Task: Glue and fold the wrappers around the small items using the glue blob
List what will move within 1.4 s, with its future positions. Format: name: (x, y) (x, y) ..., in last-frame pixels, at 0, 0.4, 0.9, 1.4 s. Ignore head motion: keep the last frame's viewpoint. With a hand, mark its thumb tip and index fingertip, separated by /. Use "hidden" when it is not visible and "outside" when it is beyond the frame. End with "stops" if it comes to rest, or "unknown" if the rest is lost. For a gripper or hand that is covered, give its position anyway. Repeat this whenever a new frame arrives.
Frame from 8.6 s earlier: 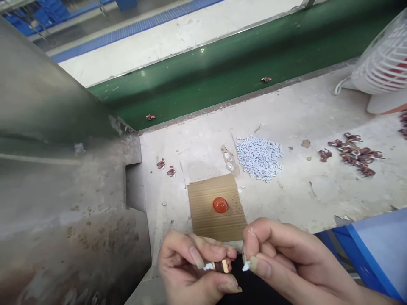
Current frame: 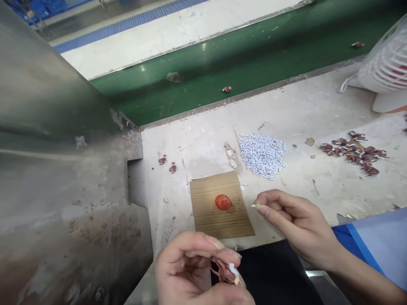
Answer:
small brown toy figure body: (226, 272) (236, 273) (298, 297) (307, 289)
small pale blue plastic piece: (254, 206) (258, 189) hidden hidden
left hand: outside/(227, 259) (269, 282)/(227, 288) outside/(267, 288) unknown
right hand: (259, 205)/(259, 212) (268, 193)/(264, 192) (289, 281)/(266, 259) (291, 290)/(284, 293)

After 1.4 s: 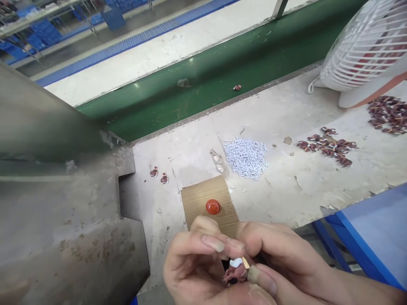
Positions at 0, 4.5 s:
right hand: (242, 278)/(243, 283) (250, 241)/(255, 255)

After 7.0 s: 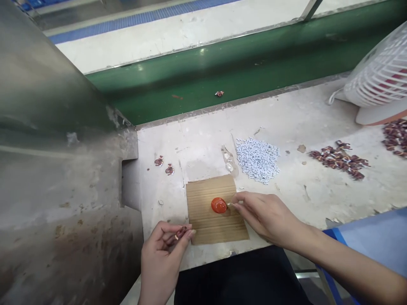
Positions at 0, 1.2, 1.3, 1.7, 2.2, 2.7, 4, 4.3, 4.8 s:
small brown toy figure body: (181, 232) (174, 228) (174, 228) (174, 235) (220, 266) (223, 265) (235, 281) (238, 284) (237, 277)
small pale blue plastic piece: (230, 204) (226, 207) (226, 207) (230, 208) (245, 262) (236, 260) (244, 278) (246, 281) (248, 274)
left hand: (188, 228)/(180, 231) (179, 227)/(174, 222) (180, 228)/(173, 221) (183, 236)/(169, 226) (237, 274)/(210, 254) (244, 273)/(217, 258) (259, 291)/(235, 274) (271, 301)/(240, 290) (251, 290)/(232, 282)
right hand: (236, 204)/(234, 208) (233, 207)/(231, 209) (233, 207)/(231, 210) (238, 209)/(236, 212) (250, 269)/(238, 260) (240, 260)/(239, 263) (254, 267)/(258, 286) (251, 273)/(256, 290) (263, 265)/(261, 281)

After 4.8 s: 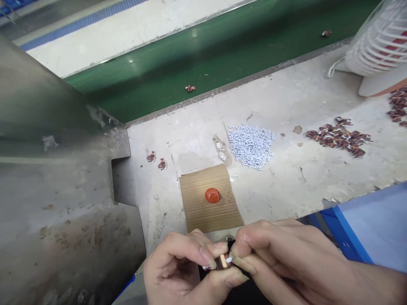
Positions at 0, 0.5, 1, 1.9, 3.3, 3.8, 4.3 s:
small brown toy figure body: (218, 263) (221, 267) (230, 288) (230, 261) hidden hidden (252, 298)
small pale blue plastic piece: (229, 259) (232, 265) (244, 283) (244, 260) (250, 283) (271, 300) (260, 298)
left hand: (234, 274)/(210, 268) (244, 280)/(214, 268) (261, 300)/(225, 274) (246, 292)/(219, 245) unknown
right hand: (245, 250)/(239, 265) (240, 260)/(239, 278) (236, 264)/(244, 265) (249, 260)/(280, 303) (252, 276)/outside unknown

